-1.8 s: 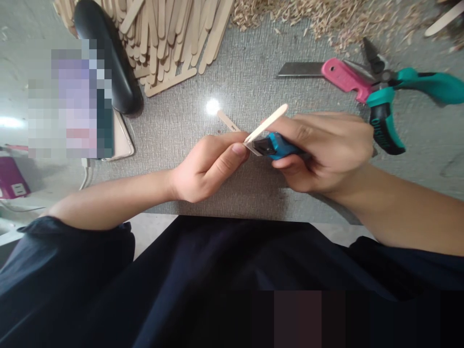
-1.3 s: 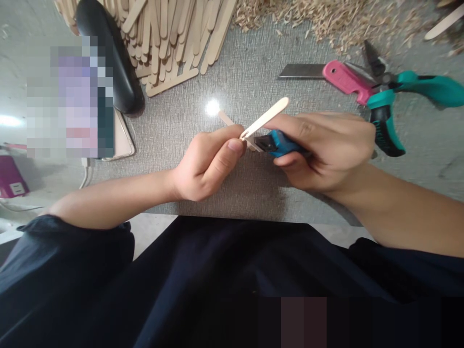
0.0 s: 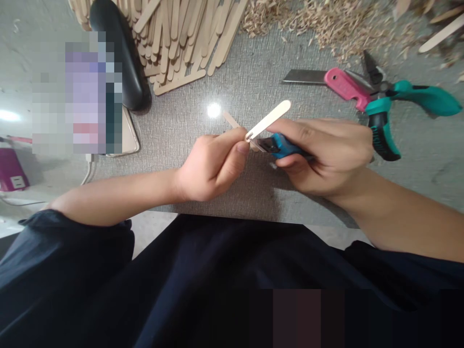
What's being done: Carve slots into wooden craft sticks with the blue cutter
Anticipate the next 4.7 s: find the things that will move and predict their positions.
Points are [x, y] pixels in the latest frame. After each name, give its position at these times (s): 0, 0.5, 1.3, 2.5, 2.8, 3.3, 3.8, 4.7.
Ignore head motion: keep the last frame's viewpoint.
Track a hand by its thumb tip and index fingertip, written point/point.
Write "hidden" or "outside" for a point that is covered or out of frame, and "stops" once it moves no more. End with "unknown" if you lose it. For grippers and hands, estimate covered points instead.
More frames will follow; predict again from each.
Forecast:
slotted wooden craft stick: [252, 134] [247, 123] [246, 121] [243, 115] [244, 116] [253, 127] [247, 123] [246, 119]
blue utility cutter: [293, 149] [290, 141] [290, 139] [290, 136] [290, 136] [293, 143] [291, 140] [293, 144]
left hand: [258, 154]/[234, 167] [252, 140]/[231, 161] [254, 142]/[226, 154] [253, 137]/[225, 150] [253, 134]/[226, 151] [258, 139]/[233, 166] [254, 133]/[231, 163] [253, 126]/[230, 157]
right hand: [276, 167]/[255, 132] [263, 161]/[261, 117] [262, 159]/[260, 118] [264, 152]/[259, 115] [264, 153]/[260, 114] [270, 162]/[259, 124] [267, 157]/[257, 121] [266, 165]/[258, 125]

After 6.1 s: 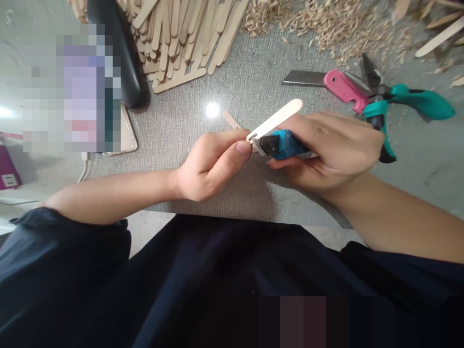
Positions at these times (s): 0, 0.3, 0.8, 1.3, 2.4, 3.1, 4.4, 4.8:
slotted wooden craft stick: [254, 134] [257, 139] [253, 132] [248, 120] [215, 91] [232, 111] [259, 127] [258, 122]
slotted wooden craft stick: [239, 128] [239, 128] [239, 128] [239, 128] [238, 130] [264, 137] [257, 127] [259, 125]
blue utility cutter: [296, 146] [294, 147] [294, 145] [295, 136] [304, 113] stops
left hand: [263, 148]/[231, 169] [258, 151]/[238, 171] [255, 145]/[235, 165] [257, 135]/[239, 155] [215, 107]/[213, 126] [232, 121]/[219, 145] [262, 133]/[227, 158] [269, 120]/[229, 153]
right hand: [266, 165]/[259, 127] [265, 171]/[256, 131] [267, 163]/[259, 132] [269, 156]/[263, 121] [242, 151]/[251, 142] [268, 142]/[271, 151] [264, 143]/[265, 145] [261, 142]/[262, 137]

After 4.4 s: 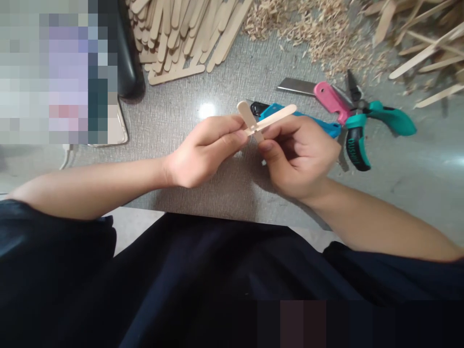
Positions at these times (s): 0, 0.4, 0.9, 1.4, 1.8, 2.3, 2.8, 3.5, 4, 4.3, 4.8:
slotted wooden craft stick: [255, 128] [255, 122] [246, 105] [239, 98] [246, 104] [255, 123] [254, 121] [254, 119] [250, 113] [234, 95] [237, 99]
slotted wooden craft stick: [254, 127] [256, 124] [258, 131] [276, 109] [274, 113] [255, 122] [255, 119] [259, 120] [268, 126] [285, 112] [265, 120]
left hand: [257, 134]/[222, 156] [265, 121]/[225, 151] [247, 105]/[218, 135] [240, 100]/[219, 130] [258, 102]/[228, 138] [280, 122]/[229, 153] [272, 114]/[227, 151] [280, 96]/[222, 148] [273, 92]/[218, 142] [246, 95]/[211, 129] [247, 103]/[217, 134]
right hand: [258, 144]/[259, 146] [255, 143]/[256, 139] [253, 148]/[252, 146] [278, 127]/[280, 118] [276, 132]/[287, 122] [256, 144]/[261, 136] [259, 142]/[271, 132] [260, 143]/[263, 137] [267, 140]/[263, 121] [282, 136]/[291, 110] [272, 142]/[263, 127]

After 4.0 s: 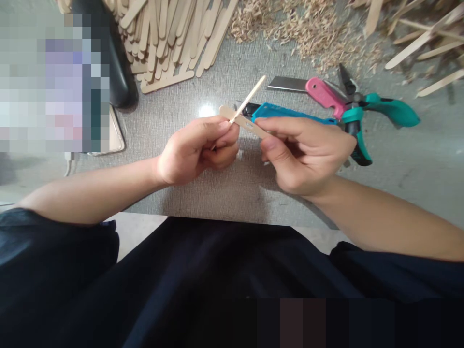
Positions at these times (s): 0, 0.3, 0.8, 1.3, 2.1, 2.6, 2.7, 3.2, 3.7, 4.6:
slotted wooden craft stick: [235, 116] [219, 100] [223, 103] [227, 107] [230, 110] [234, 117] [235, 118] [240, 130] [233, 122] [245, 137]
slotted wooden craft stick: [252, 128] [265, 116] [254, 122] [269, 105] [259, 136] [262, 143] [261, 143] [262, 148] hidden hidden
left hand: [253, 94]/[209, 145] [231, 98]/[201, 133] [234, 106]/[207, 138] [231, 106]/[208, 140] [236, 120]/[227, 136] [234, 126]/[230, 144] [235, 127]/[230, 145] [238, 136]/[229, 158] [236, 127]/[220, 151] [263, 144]/[226, 166]
right hand: [258, 140]/[252, 122] [272, 136]/[275, 111] [264, 142]/[253, 127] [281, 135]/[265, 118] [265, 158]/[249, 148] [256, 172]/[245, 163] [259, 167]/[245, 162] [262, 174]/[252, 180] unknown

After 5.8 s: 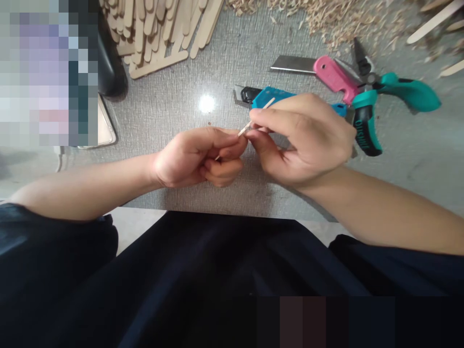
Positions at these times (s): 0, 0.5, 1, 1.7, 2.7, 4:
slotted wooden craft stick: [244, 130] [243, 129] [246, 127] [249, 131] [245, 128] [205, 84]
teal-handled pliers: [372, 87] [372, 87] [372, 87] [372, 87] [372, 87] [387, 102]
left hand: [257, 132]/[214, 154] [257, 139]/[214, 153] [250, 131]/[215, 149] [244, 145]/[230, 165] [253, 143]/[233, 162] [210, 57]/[194, 135]
right hand: [246, 134]/[244, 116] [246, 128]/[244, 117] [250, 133]/[250, 123] [244, 138]/[244, 137] [264, 125]/[256, 130] [321, 127]/[377, 80]

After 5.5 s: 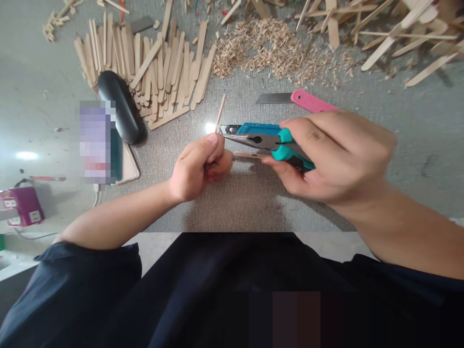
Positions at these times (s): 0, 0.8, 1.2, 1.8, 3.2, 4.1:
slotted wooden craft stick: [218, 128] [223, 130] [225, 129] [205, 120] [215, 137] [242, 159]
teal-handled pliers: [281, 145] [277, 141] [277, 144] [281, 160] [331, 144] [367, 151]
left hand: [221, 119]/[206, 164] [230, 132]/[211, 166] [241, 138]/[211, 167] [220, 117]/[200, 157] [226, 138]/[230, 163] [257, 172]/[245, 174]
right hand: [264, 161]/[271, 128] [256, 157]/[269, 131] [257, 159]/[266, 141] [262, 177]/[268, 158] [300, 162]/[328, 134] unknown

